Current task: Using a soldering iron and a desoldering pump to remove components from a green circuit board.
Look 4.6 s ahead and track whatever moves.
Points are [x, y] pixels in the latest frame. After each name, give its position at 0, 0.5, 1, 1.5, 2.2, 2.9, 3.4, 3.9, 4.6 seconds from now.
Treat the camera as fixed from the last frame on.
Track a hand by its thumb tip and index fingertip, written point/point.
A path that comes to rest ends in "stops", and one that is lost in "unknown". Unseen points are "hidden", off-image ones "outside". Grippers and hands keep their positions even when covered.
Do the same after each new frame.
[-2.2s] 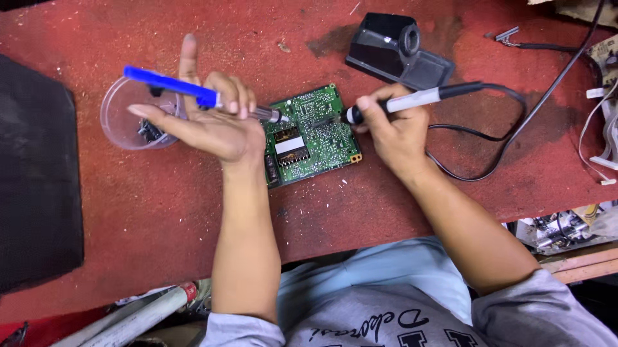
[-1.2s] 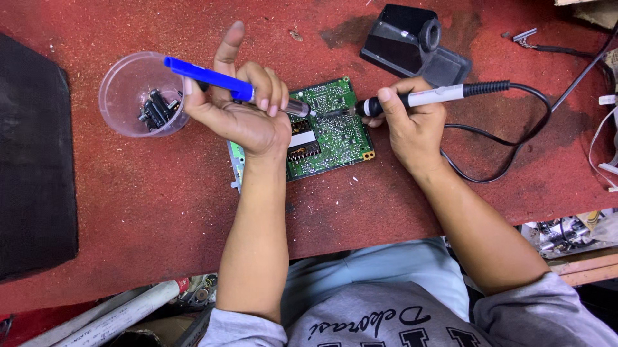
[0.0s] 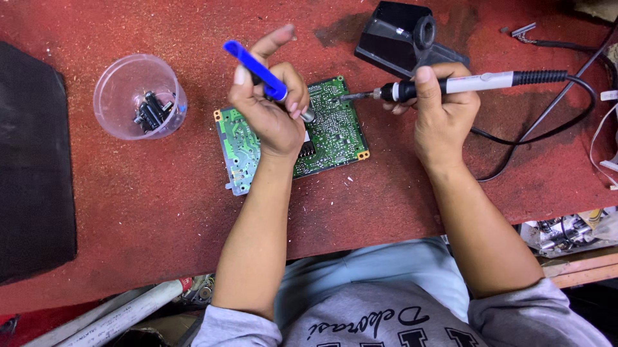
blue and silver desoldering pump: [273, 85] [300, 72] [222, 72] [220, 80] [230, 86] [242, 86] [248, 86] [268, 85] [197, 90]
soldering iron: [452, 85] [463, 83] [412, 100] [413, 98] [412, 98] [412, 98] [414, 96] [444, 87] [424, 90]
left hand: [245, 66]/[291, 32] [285, 57]/[312, 27] [168, 72]/[222, 18] [153, 93]/[225, 20] [164, 87]/[252, 38] [178, 82]/[265, 43] [186, 81]/[273, 45] [215, 70]/[299, 51] [116, 102]/[189, 38]
right hand: [423, 69]/[423, 83] [435, 66]/[436, 79] [372, 93]/[382, 101] [377, 90]/[386, 97] [378, 91]/[384, 101] [377, 90]/[384, 98] [380, 89]/[387, 100] [414, 73]/[418, 84] [390, 80]/[396, 88]

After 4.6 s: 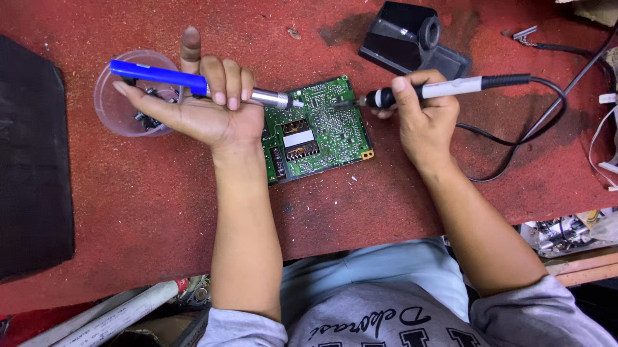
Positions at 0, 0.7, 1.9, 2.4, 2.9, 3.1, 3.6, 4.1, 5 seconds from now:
blue and silver desoldering pump: [206, 85] [216, 89] [213, 75] [199, 81] [156, 114] [186, 121] [163, 221] [161, 184] [217, 185]
soldering iron: [432, 90] [448, 81] [435, 95] [448, 89] [425, 112] [417, 129] [393, 175] [432, 134] [427, 111]
green circuit board: [299, 132] [299, 132] [299, 132] [299, 132] [299, 132] [299, 132] [299, 132] [299, 132] [312, 133]
left hand: [124, 96]/[200, 32] [148, 75]/[177, 31] [168, 60]/[210, 7] [114, 92]/[188, 12] [68, 153]/[128, 65] [152, 118]/[160, 76] [53, 266]/[196, 224] [105, 182]/[136, 130] [141, 166]/[216, 148]
right hand: [397, 79]/[403, 87] [437, 63]/[424, 76] [404, 82]/[407, 92] [427, 73]/[424, 84] [386, 102]/[394, 89] [372, 119]/[391, 101] [361, 165]/[375, 152] [399, 123]/[412, 111] [402, 105]/[403, 95]

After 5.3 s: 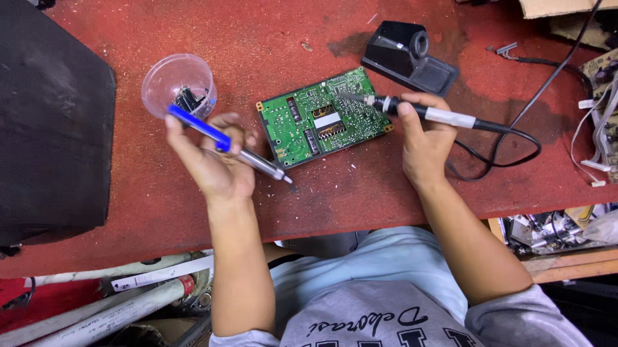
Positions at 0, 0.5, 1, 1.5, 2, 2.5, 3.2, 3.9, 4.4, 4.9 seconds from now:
blue and silver desoldering pump: [231, 146] [219, 77] [221, 85] [228, 84] [232, 84] [232, 84] [236, 85] stops
soldering iron: [425, 113] [402, 108] [386, 127] [382, 129] [383, 129] [383, 130] [382, 129] [381, 132] [365, 159] [371, 153]
left hand: [167, 127]/[234, 116] [146, 57]/[214, 60] [149, 65]/[218, 66] [159, 63]/[229, 67] [165, 60]/[233, 74] [166, 60]/[235, 75] [174, 58]/[241, 74] [177, 57]/[244, 76] [176, 60]/[245, 68] [176, 60]/[245, 70]
right hand: [399, 103]/[407, 97] [381, 99]/[383, 103] [355, 122]/[360, 123] [352, 125]/[357, 124] [355, 125]/[361, 125] [354, 124]/[360, 125] [353, 124]/[360, 124] [352, 129]/[357, 128] [333, 151]/[337, 147] [340, 147]/[346, 141]

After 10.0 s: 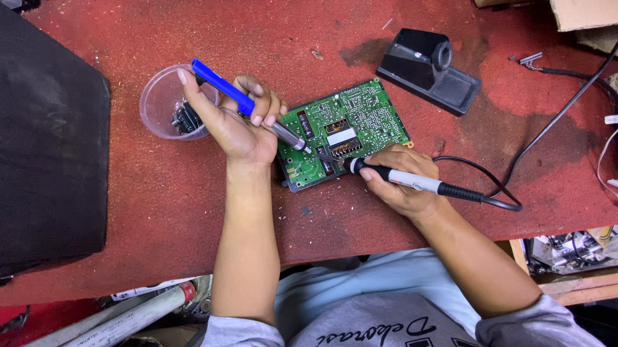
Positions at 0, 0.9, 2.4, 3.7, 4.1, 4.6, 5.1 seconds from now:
soldering iron: [398, 177] [405, 134] [406, 135] [398, 167] [398, 167] [401, 167] [396, 169]
right hand: [362, 170]/[370, 162] [378, 128]/[381, 131] [379, 128]/[383, 133] [364, 159]/[369, 156] [364, 161]/[370, 156] [367, 161]/[374, 158] [362, 163]/[368, 158]

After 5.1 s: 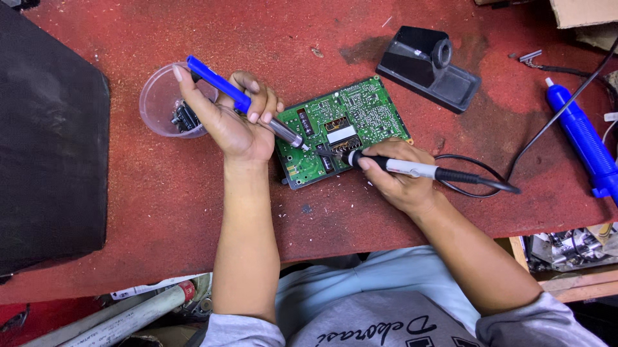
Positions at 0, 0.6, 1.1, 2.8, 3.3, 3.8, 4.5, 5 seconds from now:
blue and silver desoldering pump: [247, 105] [248, 104] [345, 161] [349, 190] [348, 188] [345, 186] [343, 167] [353, 155]
soldering iron: [396, 166] [403, 164] [402, 140] [378, 147] [379, 147] [376, 144] [378, 124] [389, 118]
large all-blue desoldering pump: [586, 143] [586, 143] [586, 143] hidden hidden hidden [425, 295] [385, 213]
left hand: [175, 79]/[253, 94] [175, 87]/[259, 99] [387, 166]/[394, 144] [379, 165]/[405, 149] [368, 162]/[403, 147] [356, 165]/[402, 147] [352, 146]/[405, 121] [370, 134]/[413, 111]
right hand: [362, 160]/[367, 155] [368, 157]/[373, 152] [382, 138]/[393, 115] unknown

